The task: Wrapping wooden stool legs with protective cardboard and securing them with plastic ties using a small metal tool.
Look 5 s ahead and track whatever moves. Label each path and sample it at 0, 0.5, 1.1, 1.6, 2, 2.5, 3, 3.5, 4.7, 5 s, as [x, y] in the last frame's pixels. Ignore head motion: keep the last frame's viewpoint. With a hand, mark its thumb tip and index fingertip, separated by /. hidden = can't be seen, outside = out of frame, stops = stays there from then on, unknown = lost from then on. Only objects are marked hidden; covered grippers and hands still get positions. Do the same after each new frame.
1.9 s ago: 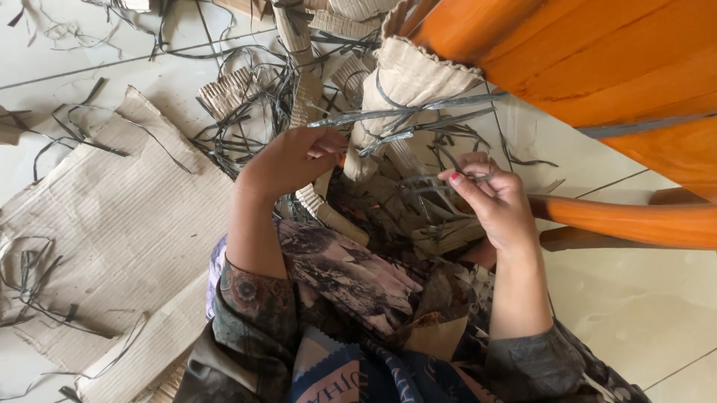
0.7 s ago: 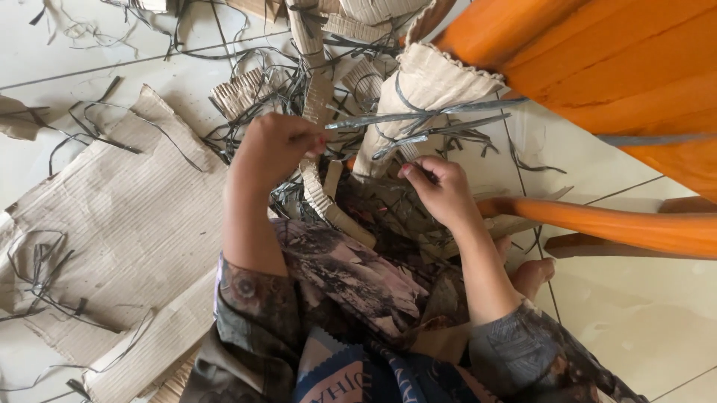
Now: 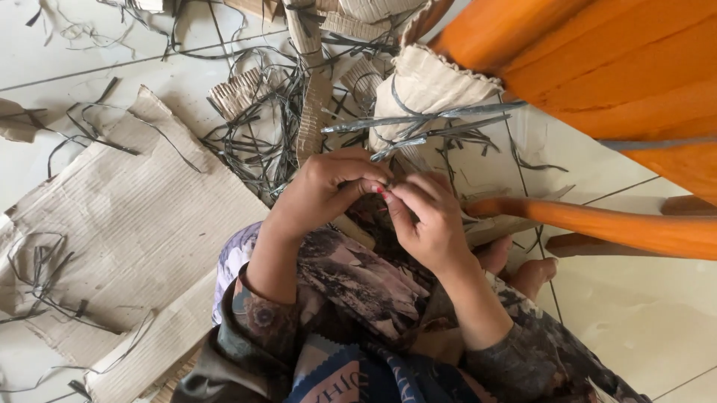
gray plastic tie strip: [385, 186] [377, 176] [380, 166] [377, 164] [380, 176] [374, 180] [378, 154] [394, 149] [389, 164] [384, 161]
left hand: [380, 184]/[387, 184] [373, 171]/[386, 165] [371, 157]/[378, 152] [373, 147]/[371, 151] [346, 152]/[348, 157] [344, 163]/[356, 159] [293, 148]/[296, 146] [378, 165]/[380, 173] [382, 168]/[386, 167] [381, 170]/[381, 167]
right hand: [384, 191]/[387, 196] [378, 189]/[383, 177] [390, 170]/[387, 172] [393, 172]/[379, 176] [390, 180]/[386, 182] [382, 184]/[380, 178] [427, 138]/[425, 159] [428, 135]/[425, 151] [403, 171]/[401, 165] [390, 162]/[392, 158]

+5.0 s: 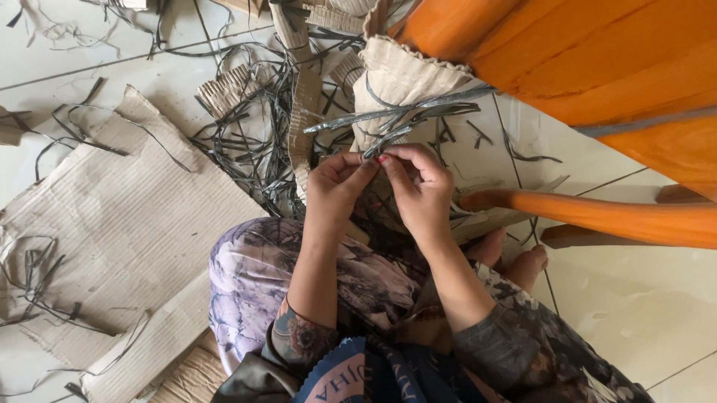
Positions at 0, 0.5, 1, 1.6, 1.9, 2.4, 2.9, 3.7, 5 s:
gray plastic tie strip: [374, 153] [368, 159] [363, 159] [366, 159] [370, 154] [368, 155] [367, 157] [370, 153] [406, 179]
left hand: [373, 162]/[372, 159] [367, 167]/[370, 163] [365, 165]/[373, 163] [370, 164]/[372, 160] [365, 159]/[373, 162] [366, 158]/[372, 161] [372, 158]/[368, 165] [368, 168]/[337, 162] [347, 169]/[336, 146]
right hand: [381, 154]/[382, 150] [371, 165]/[376, 156] [373, 159]/[375, 152] [386, 160]/[384, 151] [385, 155]/[381, 148] [384, 166]/[375, 154] [378, 159]/[383, 153] [386, 144]/[384, 148] [432, 198]/[423, 197]

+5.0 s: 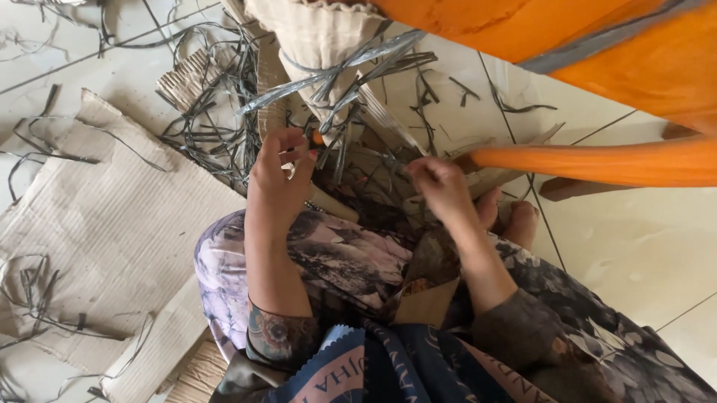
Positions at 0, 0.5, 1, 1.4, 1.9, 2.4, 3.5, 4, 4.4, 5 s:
gray plastic tie strip: [387, 157] [425, 163] [431, 137] [397, 174] [390, 168] [406, 89] [342, 155] [339, 159] stops
left hand: [313, 156]/[299, 134] [378, 207]/[379, 187] [385, 187]/[391, 177] [387, 158]/[388, 168] [360, 147]/[369, 152] [280, 134]/[265, 121] [324, 159]/[323, 148] [323, 157]/[326, 151] [343, 155]/[335, 150] [333, 166]/[330, 164]
right hand: [415, 172]/[407, 173] [434, 152]/[425, 154] [433, 141]/[427, 142] [404, 188]/[399, 185] [415, 186]/[413, 179] [436, 105]/[429, 97] [369, 124]/[355, 122] [344, 177]/[337, 164] [342, 173]/[330, 188] [333, 148]/[347, 154]

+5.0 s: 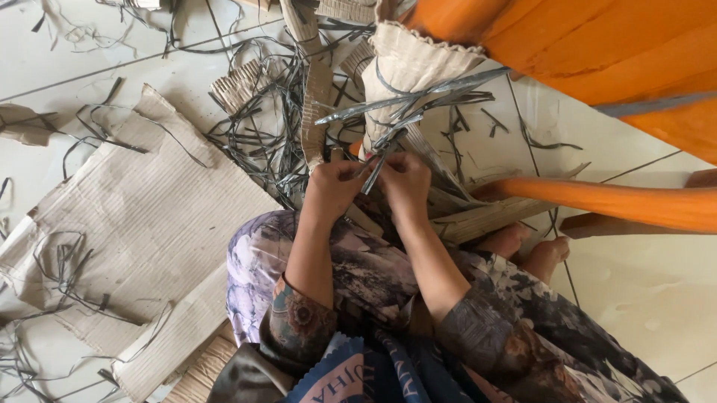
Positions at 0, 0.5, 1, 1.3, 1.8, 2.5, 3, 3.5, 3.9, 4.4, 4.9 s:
left hand: [368, 174]/[364, 172] [362, 176]/[366, 175] [344, 150]/[356, 156] [309, 130]/[324, 142] [366, 148]/[372, 151] [386, 159]/[378, 153] [381, 154]/[374, 155] [382, 157]/[375, 156] [383, 161]/[378, 159] [382, 163]/[373, 157] [376, 161]/[375, 160]
right hand: [370, 157]/[381, 164] [383, 159]/[378, 176] [392, 173]/[392, 183] [404, 163]/[402, 170] [406, 143]/[411, 146] [379, 194]/[374, 193] [399, 168]/[398, 154] [394, 152]/[396, 148] [385, 156]/[391, 153] [392, 156]/[390, 150] [393, 164]/[389, 153]

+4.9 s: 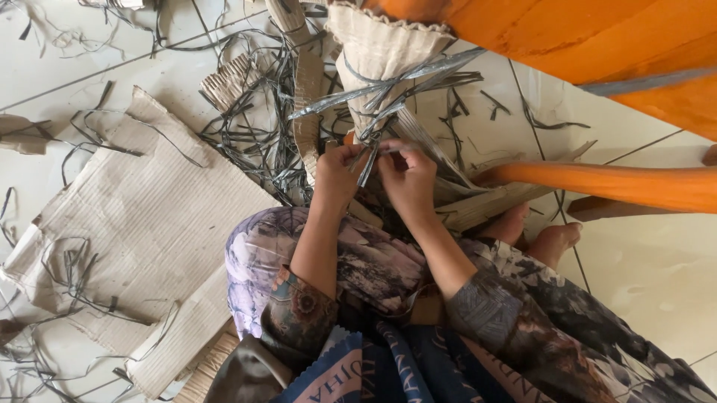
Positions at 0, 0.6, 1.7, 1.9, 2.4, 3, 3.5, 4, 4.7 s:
left hand: [368, 154]/[368, 153] [372, 156]/[371, 154] [365, 159]/[366, 152] [367, 155]/[368, 152] [368, 163]/[374, 157] [356, 164]/[368, 159] [357, 168]/[352, 157] [346, 161]/[342, 155] [356, 152]/[356, 127]
right hand: [384, 156]/[379, 146] [378, 154]/[379, 152] [387, 149]/[381, 143] [389, 149]/[383, 144] [385, 155]/[382, 143] [387, 137]/[387, 137] [378, 157]/[371, 136] [363, 160]/[369, 151] [352, 175]/[352, 168]

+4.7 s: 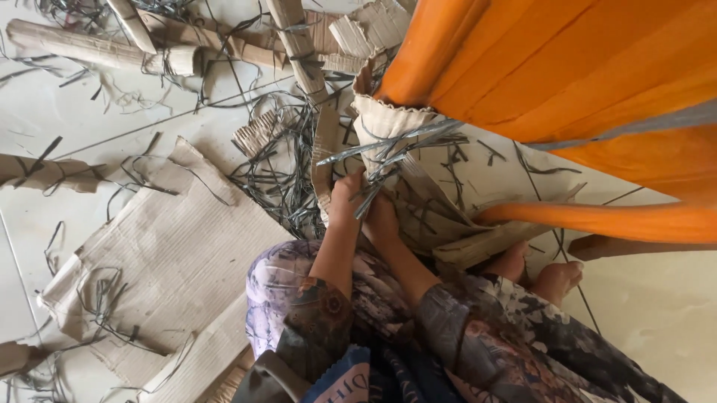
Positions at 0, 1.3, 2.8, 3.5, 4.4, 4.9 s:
gray plastic tie strip: [369, 195] [380, 196] [386, 197] [384, 197] stops
left hand: [366, 191]/[366, 169] [366, 183]/[363, 169] [376, 193]/[369, 178] [372, 187]/[361, 175] [372, 184]/[367, 177] [364, 192]/[368, 187]
right hand: [361, 211]/[362, 205] [373, 202]/[385, 190] [414, 204]/[412, 203] [407, 181]/[413, 183] [396, 180]/[395, 162] [385, 190]/[389, 175]

